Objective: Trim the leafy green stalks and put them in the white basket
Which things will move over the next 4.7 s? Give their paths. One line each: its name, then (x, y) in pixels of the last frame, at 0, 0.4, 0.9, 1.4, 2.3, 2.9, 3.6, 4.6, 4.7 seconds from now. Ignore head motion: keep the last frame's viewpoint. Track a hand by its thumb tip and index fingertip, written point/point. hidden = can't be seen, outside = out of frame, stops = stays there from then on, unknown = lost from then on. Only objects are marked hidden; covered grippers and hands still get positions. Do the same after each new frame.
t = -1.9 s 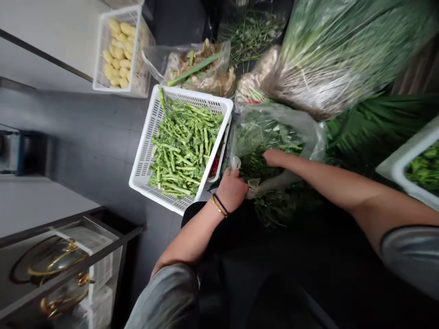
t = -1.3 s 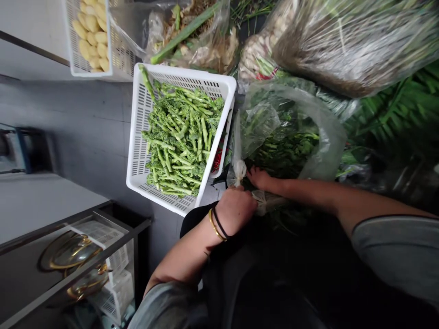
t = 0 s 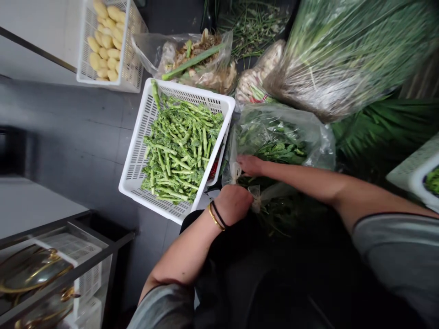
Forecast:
clear plastic bag of leafy greens: (281, 148) (281, 143) (282, 147) (286, 168) hidden hidden hidden hidden hidden
bunch of leafy green stalks: hidden hidden (266, 162) (265, 168) outside outside outside outside outside
left hand: (245, 200)/(243, 205) (244, 201)/(243, 205) (248, 201)/(246, 204) (260, 208)/(250, 198) outside outside outside outside outside
right hand: (241, 174)/(239, 165) (237, 163)/(235, 158) (275, 156)/(264, 145) (286, 162)/(274, 155) unknown

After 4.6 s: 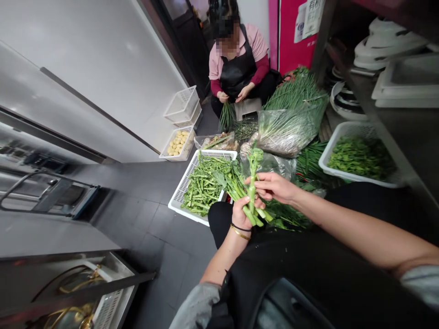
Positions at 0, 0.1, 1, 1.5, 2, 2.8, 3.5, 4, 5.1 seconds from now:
bunch of leafy green stalks: (245, 190) (248, 191) (251, 186) (247, 190) (247, 190) (249, 192) (186, 176) (237, 184) (242, 188)
left hand: (251, 197)/(255, 198) (253, 199)/(258, 200) (267, 205)/(266, 201) (256, 197)/(255, 194) (251, 202)/(256, 206) (263, 200)/(259, 197) (202, 183)/(197, 183) (248, 189)/(242, 189) (252, 195)/(248, 192)
right hand: (255, 182)/(245, 182) (260, 186)/(248, 183) (259, 174)/(266, 181) (253, 174)/(262, 176) (265, 170)/(264, 177) (256, 171)/(263, 179) (273, 177)/(270, 170) (251, 182)/(256, 188) (259, 194)/(266, 198)

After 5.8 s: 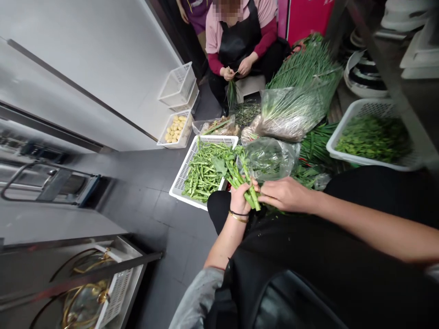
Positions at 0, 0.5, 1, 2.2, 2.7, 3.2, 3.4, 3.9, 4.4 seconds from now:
bunch of leafy green stalks: (239, 175) (249, 179) (255, 179) (253, 179) (190, 161) (253, 176) (253, 170) (252, 170) (250, 168)
left hand: (254, 185)/(250, 181) (264, 190)/(261, 185) (262, 194)/(265, 189) (263, 188)/(260, 183) (205, 171)/(200, 169) (263, 188)/(269, 186) (264, 179)/(263, 176) (262, 182)/(260, 178) (265, 180)/(258, 176)
right hand: (262, 195)/(268, 195) (255, 170)/(263, 180) (293, 157)/(298, 153) (265, 163)/(270, 167) unknown

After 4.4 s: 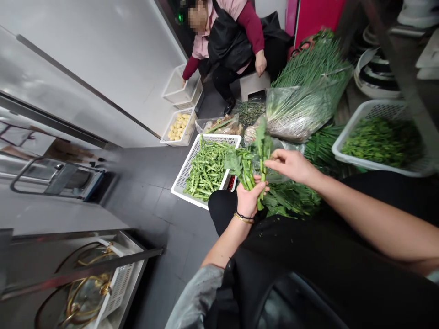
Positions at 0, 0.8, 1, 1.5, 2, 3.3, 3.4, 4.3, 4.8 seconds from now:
bunch of leafy green stalks: (252, 169) (253, 179) (249, 173) (250, 175) (252, 175) (245, 173) (247, 175) (252, 182) (258, 179)
left hand: (267, 182)/(260, 178) (267, 188)/(259, 182) (262, 180)/(253, 177) (268, 187)/(257, 179) (261, 186)/(256, 179) (248, 183)/(250, 182) (258, 184)/(261, 181) (263, 192)/(262, 192) (263, 189)/(268, 188)
right hand: (263, 167)/(274, 171) (274, 178)/(270, 178) (278, 196)/(275, 196) (259, 160)/(267, 167) (269, 176)/(266, 171) (250, 180)/(252, 181) (253, 171)/(258, 176) (266, 163)/(267, 171) (269, 171)/(272, 175)

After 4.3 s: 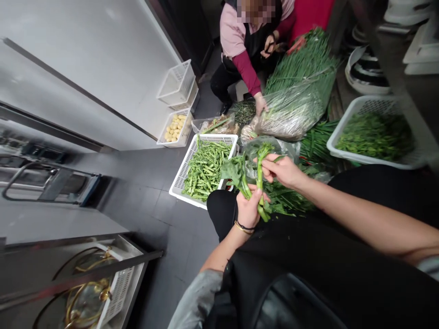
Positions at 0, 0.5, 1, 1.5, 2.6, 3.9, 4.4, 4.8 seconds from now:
bunch of leafy green stalks: (249, 179) (254, 176) (250, 177) (250, 180) (218, 171) (246, 177) (240, 178) (190, 159)
left hand: (260, 189)/(259, 189) (260, 185)/(264, 184) (262, 187)/(259, 184) (257, 186)/(256, 186) (224, 177)/(231, 180) (249, 179)/(257, 183) (245, 175)/(246, 175) (207, 170)/(206, 169)
right hand: (261, 159)/(263, 167) (265, 167)/(268, 172) (271, 205)/(274, 207) (264, 185)/(276, 188) (262, 182)/(260, 177) (282, 207)/(272, 193) (270, 194)/(282, 196) (276, 187)/(275, 182)

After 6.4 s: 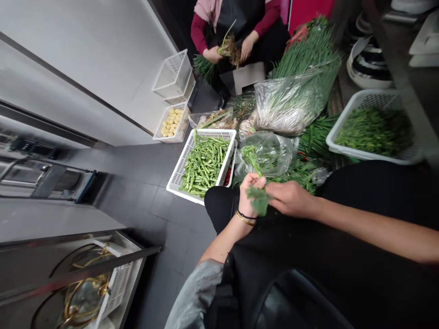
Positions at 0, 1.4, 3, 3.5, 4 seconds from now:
clear plastic bag of leafy greens: (268, 155) (268, 155) (256, 137) (246, 137) (246, 138)
bunch of leafy green stalks: (256, 167) (262, 181) hidden hidden hidden
left hand: (267, 178)/(260, 181) (262, 176)/(268, 180) (246, 167)/(243, 170) (245, 170)/(244, 175) (246, 171)/(245, 176)
right hand: (269, 188)/(275, 193) (264, 168)/(270, 176) (256, 150)/(258, 148) (265, 184)/(262, 172) (263, 176)/(263, 170)

